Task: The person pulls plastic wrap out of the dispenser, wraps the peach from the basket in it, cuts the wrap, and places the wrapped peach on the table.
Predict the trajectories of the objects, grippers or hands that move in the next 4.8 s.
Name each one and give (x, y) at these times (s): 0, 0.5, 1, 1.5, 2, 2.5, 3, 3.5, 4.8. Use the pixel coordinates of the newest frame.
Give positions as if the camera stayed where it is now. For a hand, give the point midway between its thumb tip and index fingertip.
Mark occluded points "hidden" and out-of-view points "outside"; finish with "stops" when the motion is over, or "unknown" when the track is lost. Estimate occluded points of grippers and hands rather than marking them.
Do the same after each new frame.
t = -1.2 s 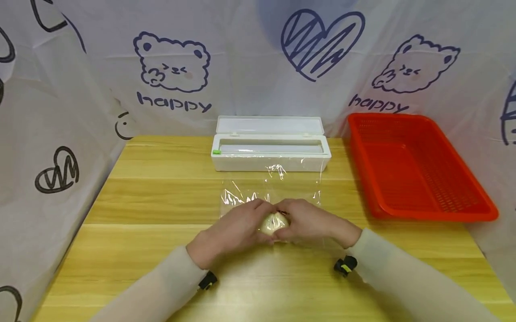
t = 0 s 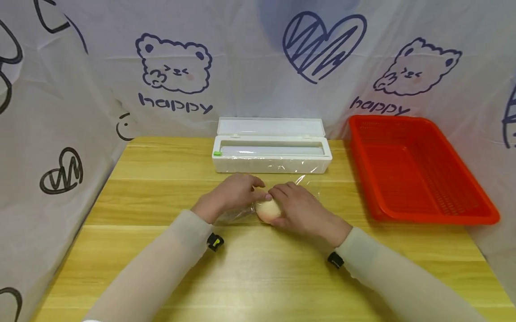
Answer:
pink and yellow peach: (268, 208) (273, 200) (274, 195) (269, 184) (268, 181) stops
clear plastic wrap sheet: (272, 186) (272, 190) (273, 190) (269, 183) (267, 179) (266, 178) (266, 178) (249, 179) (249, 179)
left hand: (265, 190) (269, 201) (273, 190) (268, 180) (265, 178) (265, 178) (263, 174) (230, 153) (221, 155)
right hand: (266, 204) (266, 201) (270, 188) (269, 184) (266, 180) (265, 177) (266, 177) (263, 166) (218, 155)

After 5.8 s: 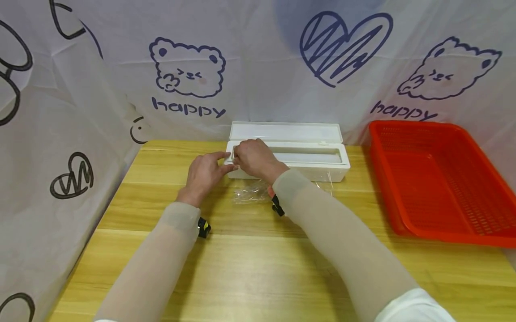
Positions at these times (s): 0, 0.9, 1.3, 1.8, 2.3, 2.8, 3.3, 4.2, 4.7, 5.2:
pink and yellow peach: (272, 191) (272, 191) (272, 191) (272, 191) (272, 191) (272, 191) (272, 191) (287, 189) (287, 192) (287, 195)
clear plastic wrap sheet: (258, 191) (258, 191) (258, 191) (258, 191) (258, 191) (258, 191) (258, 191) (305, 191) (307, 192) (307, 197)
left hand: (233, 160) (233, 160) (233, 160) (233, 160) (233, 160) (234, 160) (233, 158) (282, 188) (282, 189) (285, 192)
right hand: (235, 161) (243, 162) (256, 162) (284, 163) (312, 163) (339, 162) (334, 162) (333, 182) (333, 190) (337, 187)

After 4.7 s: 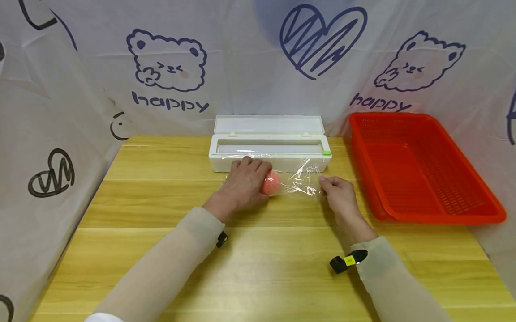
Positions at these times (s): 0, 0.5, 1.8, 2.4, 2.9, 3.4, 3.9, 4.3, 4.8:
pink and yellow peach: (270, 182) (270, 186) (268, 188) (268, 188) (268, 198) (267, 199) (268, 188) (258, 185) (255, 183)
clear plastic wrap sheet: (288, 182) (288, 187) (266, 189) (266, 189) (259, 200) (257, 205) (268, 188) (282, 181) (281, 182)
left hand: (267, 181) (270, 185) (268, 186) (263, 182) (264, 175) (266, 195) (267, 189) (255, 186) (252, 185)
right hand: (315, 180) (320, 178) (266, 188) (264, 185) (267, 197) (268, 195) (272, 187) (309, 167) (309, 171)

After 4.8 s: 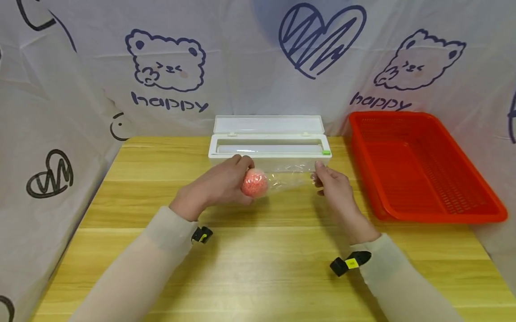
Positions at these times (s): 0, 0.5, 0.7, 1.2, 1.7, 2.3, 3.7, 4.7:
pink and yellow peach: (254, 182) (257, 184) (259, 185) (261, 188) (263, 189) (260, 189) (284, 188) (275, 188)
left hand: (252, 185) (254, 186) (255, 187) (258, 190) (259, 191) (259, 189) (284, 189) (272, 186)
right hand: (309, 171) (311, 169) (311, 168) (315, 170) (310, 161) (318, 167) (286, 171) (280, 167)

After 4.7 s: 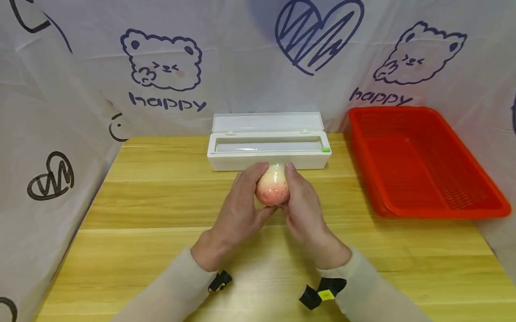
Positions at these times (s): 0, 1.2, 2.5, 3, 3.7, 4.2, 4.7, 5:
pink and yellow peach: (273, 186) (273, 185) (270, 178) (258, 182) (252, 180) (254, 180) (253, 184) (253, 188)
clear plastic wrap sheet: (273, 183) (273, 184) (272, 173) (262, 173) (258, 174) (257, 174) (256, 177) (260, 182)
left hand: (271, 185) (273, 191) (264, 180) (261, 180) (255, 178) (255, 179) (261, 182) (262, 187)
right hand: (279, 165) (275, 166) (267, 172) (261, 184) (262, 181) (262, 183) (267, 180) (276, 174)

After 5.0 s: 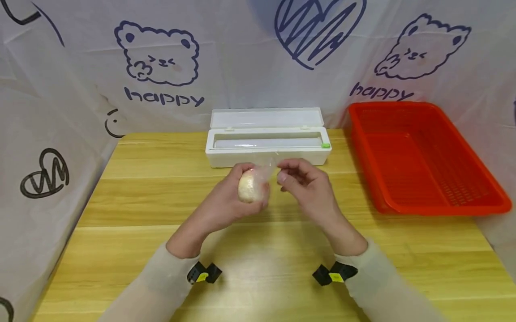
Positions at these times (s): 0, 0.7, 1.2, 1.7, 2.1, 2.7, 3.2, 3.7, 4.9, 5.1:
pink and yellow peach: (252, 185) (258, 205) (256, 208) (254, 209) (245, 194) (237, 184) (250, 185) (255, 192) (259, 206) (259, 205)
clear plastic wrap sheet: (260, 180) (265, 196) (264, 197) (266, 199) (261, 186) (257, 186) (256, 187) (257, 196) (259, 204) (259, 201)
left hand: (261, 184) (260, 204) (259, 205) (255, 206) (242, 186) (234, 167) (248, 168) (255, 191) (262, 203) (261, 202)
right hand: (275, 171) (272, 170) (264, 173) (279, 169) (284, 165) (284, 172) (260, 198) (253, 207) (258, 203) (264, 194)

